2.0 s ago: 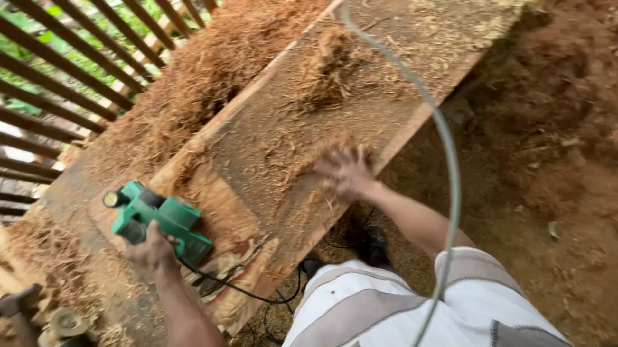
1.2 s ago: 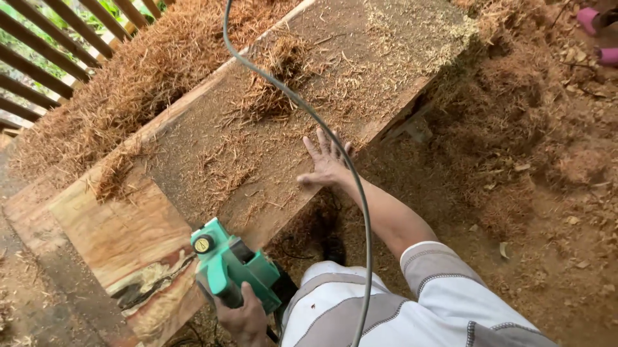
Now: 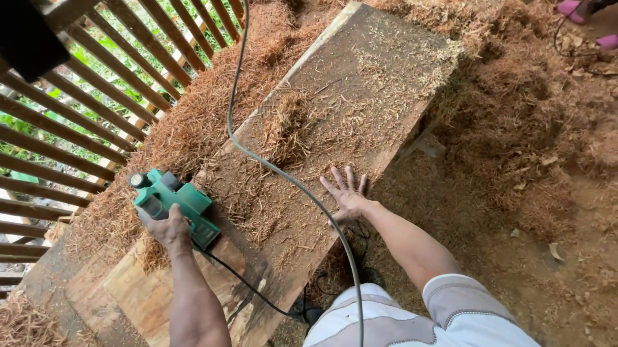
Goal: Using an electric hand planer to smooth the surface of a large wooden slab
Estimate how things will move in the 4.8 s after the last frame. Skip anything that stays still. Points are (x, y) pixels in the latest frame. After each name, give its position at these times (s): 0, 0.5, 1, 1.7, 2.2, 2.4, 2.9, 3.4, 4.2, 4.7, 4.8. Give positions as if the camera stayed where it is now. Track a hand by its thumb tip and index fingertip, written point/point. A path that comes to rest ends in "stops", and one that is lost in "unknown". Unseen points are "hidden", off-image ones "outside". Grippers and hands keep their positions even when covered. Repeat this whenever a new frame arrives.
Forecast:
green electric hand planer: (174, 208) (246, 270) (289, 312) (192, 220) (173, 203) (187, 213) (293, 293) (278, 271) (185, 193) (221, 226) (239, 242)
left hand: (172, 199)/(163, 201) (252, 275)/(243, 273) (304, 327)/(294, 329) (193, 226)/(177, 222) (170, 205)/(148, 197) (188, 215)/(162, 206) (307, 306)/(297, 302) (287, 285)/(278, 284) (175, 185)/(170, 186) (225, 225)/(183, 228) (246, 245)/(221, 242)

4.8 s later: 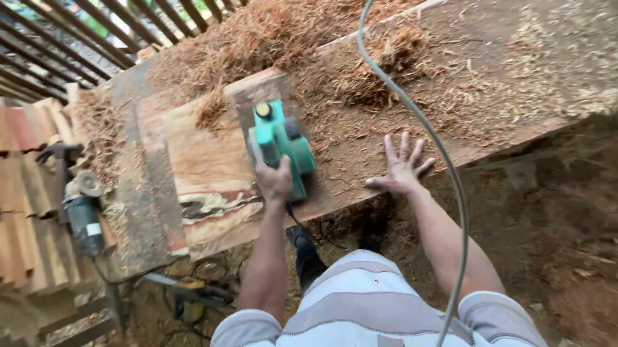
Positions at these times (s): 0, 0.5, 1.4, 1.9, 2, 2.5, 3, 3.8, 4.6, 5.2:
green electric hand planer: (281, 147) (295, 230) (255, 99) (253, 100) (261, 120) (277, 242) (257, 183) (230, 96) (257, 251) (243, 183)
left hand: (285, 154)/(266, 138) (303, 249)/(286, 239) (253, 103)/(233, 85) (252, 102)/(243, 93) (256, 125)/(249, 115) (280, 263)/(277, 258) (255, 195)/(252, 189) (226, 100)/(207, 80) (260, 271)/(256, 267) (241, 198)/(239, 199)

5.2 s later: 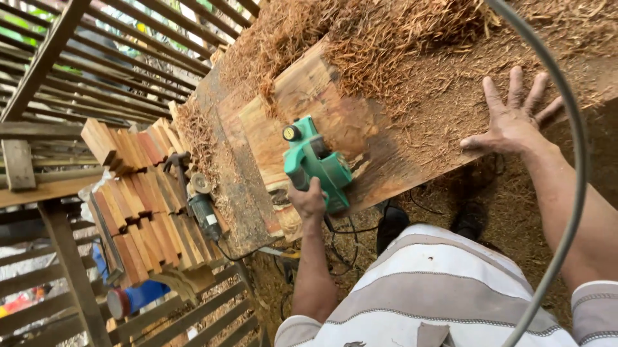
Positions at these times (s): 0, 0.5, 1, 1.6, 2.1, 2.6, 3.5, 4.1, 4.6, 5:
green electric hand planer: (315, 164) (287, 101) (291, 100) (360, 217) (355, 204) (325, 138) (295, 70) (371, 168) (387, 165) (354, 105)
left hand: (315, 179)/(314, 181) (285, 108)/(280, 113) (290, 110)/(288, 111) (365, 237)/(358, 229) (357, 223)/(352, 217) (326, 149)/(323, 147) (295, 73)/(267, 57) (376, 186)/(345, 169) (397, 181)/(378, 178) (356, 111)/(351, 108)
right hand: (457, 148)/(487, 78) (466, 144)/(482, 84) (452, 137)/(480, 81) (386, 210)/(373, 191) (372, 181)/(365, 175) (566, 121)/(575, 117) (555, 16)/outside (576, 62)/outside (541, 78)/(573, 31) (542, 80)/(574, 32)

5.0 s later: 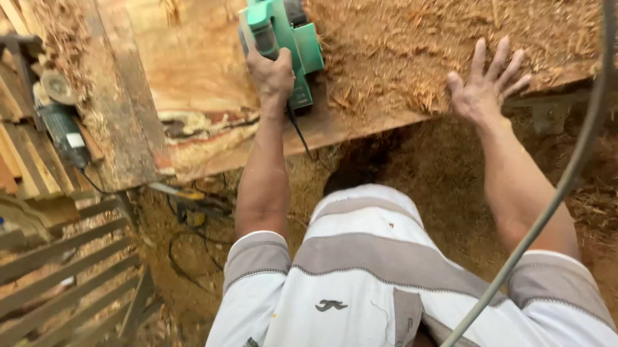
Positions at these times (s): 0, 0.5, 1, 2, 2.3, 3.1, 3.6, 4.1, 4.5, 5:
green electric hand planer: (281, 43) outside (273, 15) (282, 31) outside (302, 51) (299, 45) (301, 42) (306, 44) (293, 52)
left hand: (282, 51)/(277, 45) outside (279, 11)/outside (294, 42)/(275, 36) outside (309, 62)/(294, 60) (310, 61)/(297, 58) (313, 63)/(298, 59) (307, 52)/(298, 54) (282, 60)/(279, 66)
right hand: (447, 75)/(481, 39) (446, 74)/(480, 33) (447, 69)/(475, 23) (451, 65)/(478, 22) (461, 36)/(485, 2) (336, 30)/(330, 21) (316, 30)/(317, 21) outside outside (456, 18)/outside

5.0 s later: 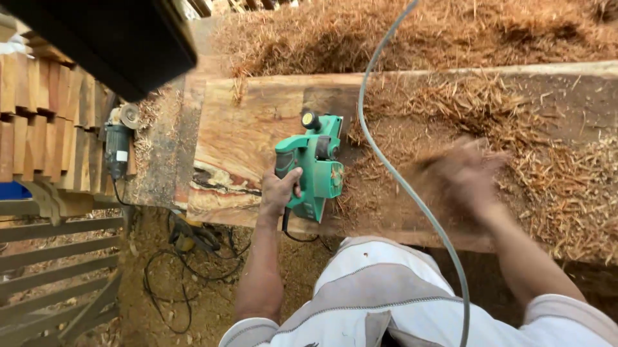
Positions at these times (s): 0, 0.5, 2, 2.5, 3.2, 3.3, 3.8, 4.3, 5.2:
green electric hand planer: (311, 166) (294, 222) (311, 161) (312, 161) (319, 160) (320, 162) (309, 187) (311, 150) (314, 128)
left hand: (301, 169)/(297, 172) (294, 242)/(289, 236) (301, 168)/(298, 169) (302, 169)/(300, 174) (315, 169)/(310, 175) (318, 172)/(312, 174) (306, 203)/(298, 193) (309, 158)/(301, 146) (320, 140)/(300, 116)
right hand: (447, 175)/(452, 163) (401, 162)/(400, 145) (351, 146)/(344, 103) (368, 116)/(363, 83) (405, 118)/(403, 102) (389, 124)/(387, 121) (351, 171)/(341, 158) (509, 122)/(523, 106) (512, 130)/(521, 122)

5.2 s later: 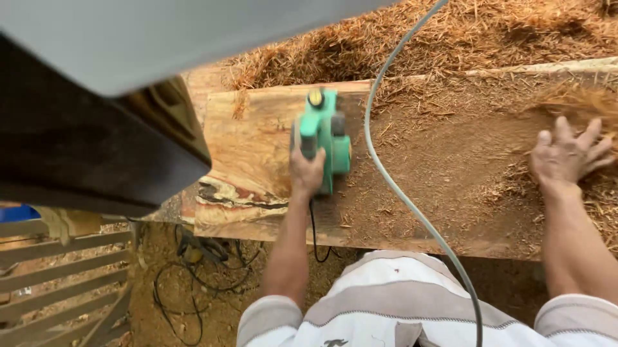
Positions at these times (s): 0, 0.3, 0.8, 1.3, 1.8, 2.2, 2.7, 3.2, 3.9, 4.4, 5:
green electric hand planer: (322, 140) (331, 211) (335, 172) (338, 156) (340, 128) (341, 103) (332, 220) (346, 107) (340, 190) (327, 229) (332, 99)
left hand: (328, 152)/(306, 128) (336, 234)/(327, 224) (340, 182)/(331, 178) (342, 163)/(334, 158) (341, 124)/(338, 128) (343, 108)/(334, 94) (336, 242)/(331, 242) (345, 110)/(329, 96) (343, 211)/(330, 195) (327, 249)/(322, 240) (327, 105)/(318, 86)
right hand: (522, 131)/(531, 122) (345, 189)/(343, 165) (318, 140)/(338, 128) (333, 123)/(336, 114) (425, 108)/(429, 87) (504, 177)/(523, 161) (506, 178)/(524, 164) (506, 182)/(526, 165) stops

